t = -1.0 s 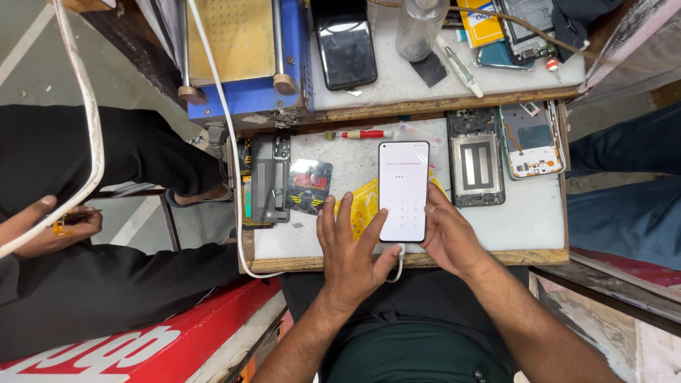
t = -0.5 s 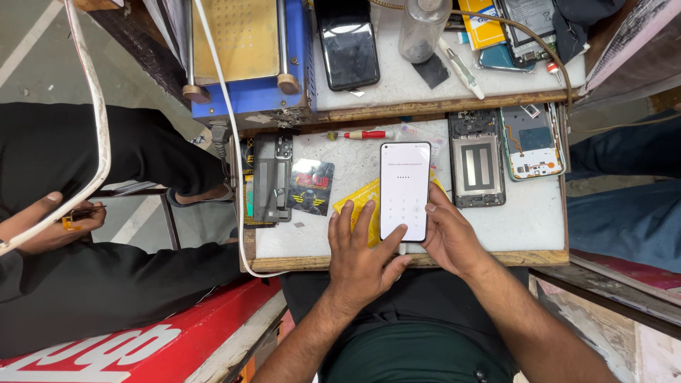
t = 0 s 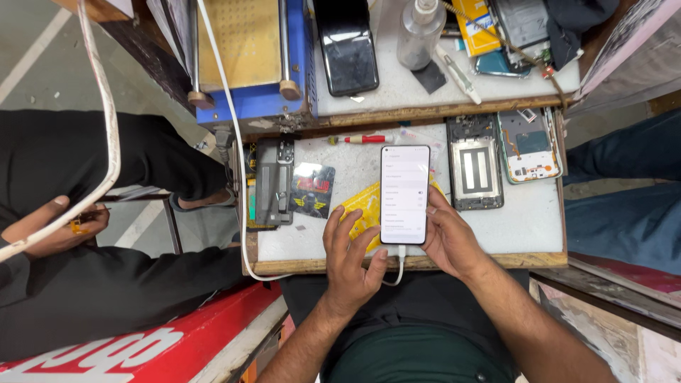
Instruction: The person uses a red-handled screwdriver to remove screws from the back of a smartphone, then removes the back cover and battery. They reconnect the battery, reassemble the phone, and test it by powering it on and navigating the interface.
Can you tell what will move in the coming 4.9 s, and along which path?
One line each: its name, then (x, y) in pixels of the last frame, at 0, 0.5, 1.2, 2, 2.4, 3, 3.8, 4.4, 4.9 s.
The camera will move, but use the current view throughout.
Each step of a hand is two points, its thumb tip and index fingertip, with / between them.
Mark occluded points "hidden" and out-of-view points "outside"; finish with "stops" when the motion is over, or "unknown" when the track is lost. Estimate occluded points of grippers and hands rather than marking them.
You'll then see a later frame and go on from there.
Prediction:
left hand: (385, 249)/(376, 228) (378, 246)/(370, 227) (400, 221)/(385, 185) (370, 218)/(373, 192) (412, 214)/(408, 179) (394, 243)/(388, 233) (375, 243)/(374, 233) (387, 249)/(379, 227) (394, 245)/(374, 228)
right hand: (430, 210)/(412, 181) (431, 211)/(412, 182) (432, 209)/(412, 182) (433, 201)/(406, 184) (434, 200)/(408, 184) stops

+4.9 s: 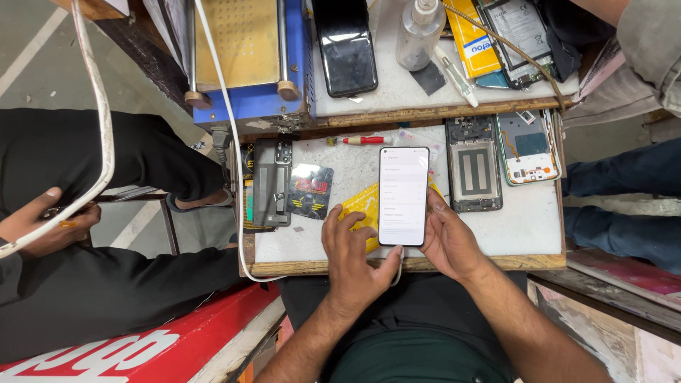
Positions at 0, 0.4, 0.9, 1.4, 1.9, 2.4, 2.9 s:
smartphone with back cover removed: (403, 197) (403, 197) (395, 211) (387, 220) (389, 204) (390, 205) (388, 212)
left hand: (393, 247)/(372, 230) (390, 242)/(363, 220) (405, 254)/(377, 204) (361, 234)/(379, 208) (364, 214)/(367, 189) (382, 243)/(378, 199) (296, 214)/(287, 192)
right hand: (437, 200)/(411, 181) (436, 202)/(409, 183) (424, 236)/(408, 208) (437, 234)/(422, 226) (437, 232)/(429, 219) (427, 230)/(427, 198) (430, 233)/(425, 215)

